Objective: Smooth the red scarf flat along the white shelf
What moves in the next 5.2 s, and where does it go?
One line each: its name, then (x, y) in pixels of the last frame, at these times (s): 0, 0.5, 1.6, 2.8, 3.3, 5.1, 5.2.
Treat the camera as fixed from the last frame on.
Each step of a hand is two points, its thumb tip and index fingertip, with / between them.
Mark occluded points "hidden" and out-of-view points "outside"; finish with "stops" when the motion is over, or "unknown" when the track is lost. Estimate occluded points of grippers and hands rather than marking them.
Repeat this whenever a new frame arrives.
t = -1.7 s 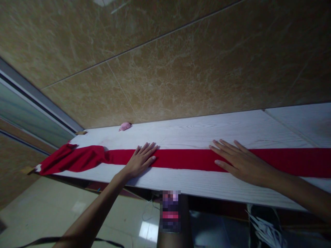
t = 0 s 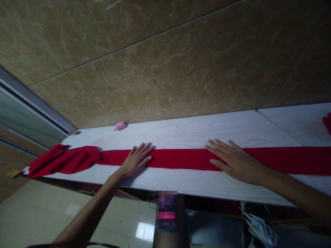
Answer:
long red scarf: (179, 159) (179, 159) (179, 159) (179, 159) (179, 159) (171, 160) (180, 159)

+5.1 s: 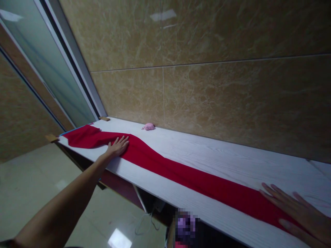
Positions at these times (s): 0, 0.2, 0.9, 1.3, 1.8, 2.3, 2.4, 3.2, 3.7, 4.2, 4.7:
long red scarf: (202, 182) (201, 181) (193, 179) (194, 177) (194, 177) (193, 178) (194, 178) (193, 178) (192, 178) (200, 177) (206, 181)
left hand: (127, 143)/(129, 139) (127, 143)/(129, 139) (125, 140)/(128, 138) (129, 140)/(136, 137) (115, 144)/(117, 146) (111, 146)/(114, 144) (110, 147)/(113, 144) (105, 146)/(111, 141) (133, 148)/(133, 140) (136, 146)/(137, 138) (168, 170)/(171, 157)
right hand: (277, 220)/(263, 194) (252, 191)/(239, 171) (179, 169)/(175, 158) (180, 168)/(175, 159) (179, 170)/(174, 160) (177, 176)/(174, 161) (177, 178)/(174, 162) (176, 180)/(174, 163) (176, 180)/(174, 163) (185, 169)/(180, 153) (188, 184)/(184, 166)

